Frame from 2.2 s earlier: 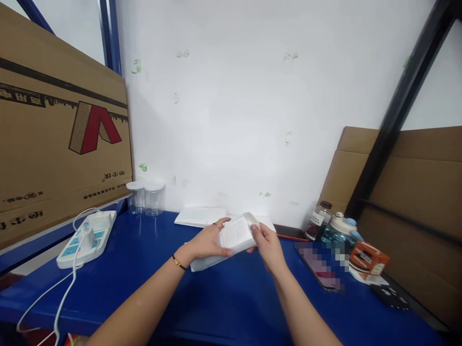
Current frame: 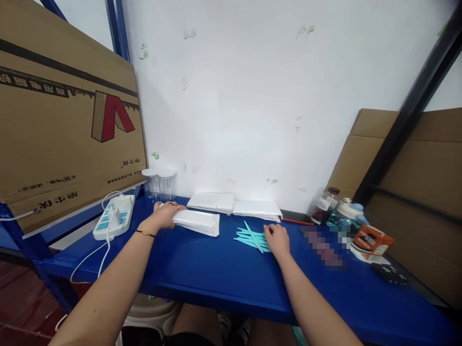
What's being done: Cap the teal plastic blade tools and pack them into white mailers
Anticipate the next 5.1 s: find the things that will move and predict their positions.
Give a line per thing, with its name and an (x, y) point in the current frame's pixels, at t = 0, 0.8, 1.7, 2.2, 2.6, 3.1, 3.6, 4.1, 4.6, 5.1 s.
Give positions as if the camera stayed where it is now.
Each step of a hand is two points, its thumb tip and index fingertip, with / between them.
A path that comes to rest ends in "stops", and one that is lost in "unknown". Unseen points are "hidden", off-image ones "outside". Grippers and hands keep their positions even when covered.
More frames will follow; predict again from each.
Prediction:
teal plastic blade tool: hidden hidden (253, 219) (244, 219) hidden hidden hidden hidden hidden hidden
left hand: (171, 225)/(186, 210) (203, 228)/(199, 217) (246, 221)/(246, 219) (237, 218)/(238, 215) (248, 224)/(248, 226) (239, 219)/(241, 217) (247, 231)/(246, 230) (233, 220)/(234, 219) (249, 228)/(249, 230) (245, 226)/(244, 223)
right hand: (264, 226)/(266, 233) (262, 235)/(262, 238) (264, 219)/(262, 222) (271, 227)/(269, 227) (266, 227)/(267, 228) (281, 223)/(275, 222) (265, 233)/(267, 235) (276, 229)/(275, 230) (271, 232)/(268, 233) (269, 240)/(270, 239)

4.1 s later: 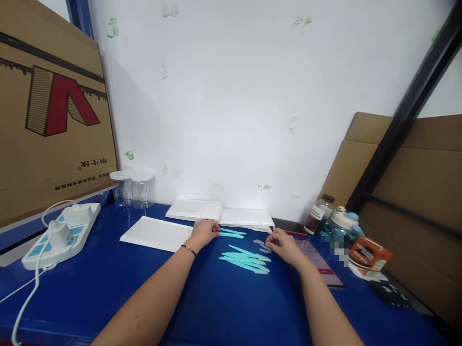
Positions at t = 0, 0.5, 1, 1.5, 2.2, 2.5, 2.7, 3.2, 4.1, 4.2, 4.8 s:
left hand: (219, 234)/(220, 232) (238, 244)/(238, 246) (233, 241)/(232, 238) (236, 237)/(234, 237) (237, 250)/(234, 245) (231, 244)/(231, 245) (223, 236)/(223, 234) (231, 244)/(230, 247) (235, 248)/(235, 252) (228, 240)/(229, 244) (242, 268)/(240, 264)
right hand: (268, 245)/(267, 246) (262, 249)/(259, 250) (260, 258)/(261, 257) (260, 245)/(262, 247) (254, 264)/(258, 262) (256, 251)/(260, 252) (259, 247)/(261, 246) (253, 251)/(255, 252) (256, 256)/(256, 259) (261, 251)/(261, 254) (261, 279)/(259, 271)

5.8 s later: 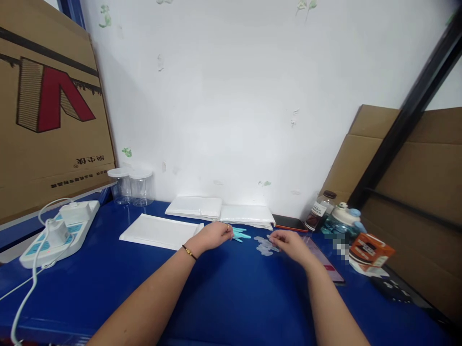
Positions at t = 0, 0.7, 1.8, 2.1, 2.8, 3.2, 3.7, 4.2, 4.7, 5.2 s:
teal plastic blade tool: hidden (241, 242) (235, 276) stops
teal plastic blade tool: hidden hidden hidden hidden (240, 249) (235, 257) stops
teal plastic blade tool: hidden hidden hidden hidden hidden hidden (233, 242) (242, 248) (236, 248) (236, 248)
left hand: (233, 236)/(230, 243) (233, 241)/(233, 247) (225, 236)/(224, 236) (227, 234)/(226, 236) (230, 246)/(230, 251) (229, 238)/(230, 236) (229, 239)/(229, 238) (238, 248)/(235, 246) (232, 239)/(231, 235) (226, 238)/(225, 237)
right hand: (268, 240)/(268, 244) (262, 249)/(263, 249) (253, 245)/(252, 246) (254, 248)/(251, 246) (254, 252)/(249, 252) (273, 242)/(269, 244) (261, 251)/(260, 249) (256, 253)/(255, 253) (268, 240)/(265, 239) (275, 254)/(274, 253)

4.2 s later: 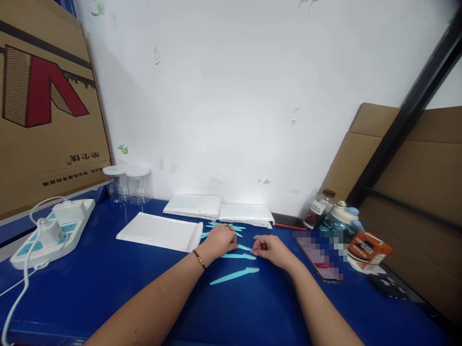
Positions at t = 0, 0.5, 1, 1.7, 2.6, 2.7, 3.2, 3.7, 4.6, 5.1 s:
left hand: (237, 247)/(234, 244) (231, 238)/(230, 234) (225, 237)/(224, 236) (236, 244)/(235, 245) (217, 231)/(216, 229) (217, 228)/(216, 229) (227, 225)/(227, 230) (231, 231)/(231, 235) (218, 231)/(216, 230) (230, 233)/(228, 232)
right hand: (255, 252)/(254, 252) (268, 239)/(264, 238) (274, 252)/(273, 252) (258, 247)/(256, 250) (278, 240)/(275, 240) (274, 243)/(272, 241) (264, 245)/(263, 245) (260, 239)/(259, 241) (281, 242)/(280, 242) (264, 234)/(263, 234)

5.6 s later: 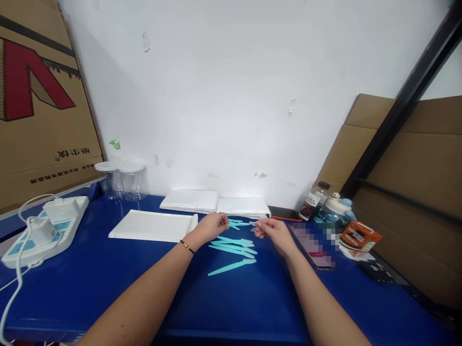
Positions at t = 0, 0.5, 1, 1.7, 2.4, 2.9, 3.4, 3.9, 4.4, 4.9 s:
left hand: (228, 227)/(227, 226) (234, 236)/(232, 235) (241, 254)/(245, 243) (230, 234)/(229, 234) (237, 240)/(234, 240) (217, 222)/(218, 220) (226, 225)/(227, 230) (231, 224)/(230, 233) (237, 232)/(231, 239) (221, 224)/(224, 222)
right hand: (258, 223)/(256, 224) (256, 225)/(253, 228) (268, 234)/(265, 236) (253, 239)/(252, 239) (248, 242)/(248, 243) (264, 231)/(259, 229) (263, 238)/(258, 236) (260, 225)/(258, 226) (253, 232)/(251, 234) (258, 231)/(253, 230)

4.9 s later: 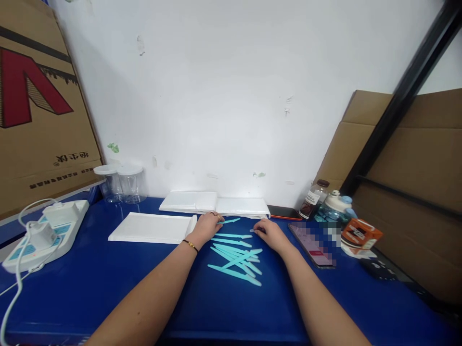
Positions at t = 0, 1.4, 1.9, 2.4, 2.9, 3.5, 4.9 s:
white padded mailer: (153, 229) (153, 229) (153, 229) (153, 229) (153, 229) (162, 243) (223, 255)
bunch of teal plastic blade tools: (237, 259) (237, 259) (238, 295) (233, 291) (249, 301) (314, 310) (248, 244)
left hand: (221, 225)/(224, 223) (235, 274)/(239, 233) (231, 288)/(232, 275) (231, 283)/(231, 270) (263, 297)/(261, 262) (182, 273)/(178, 237) (244, 247)/(233, 224)
right hand: (257, 231)/(253, 230) (238, 266)/(237, 230) (238, 292)/(235, 279) (243, 282)/(234, 269) (240, 267)/(236, 265) (286, 265)/(285, 271) (223, 203)/(228, 202)

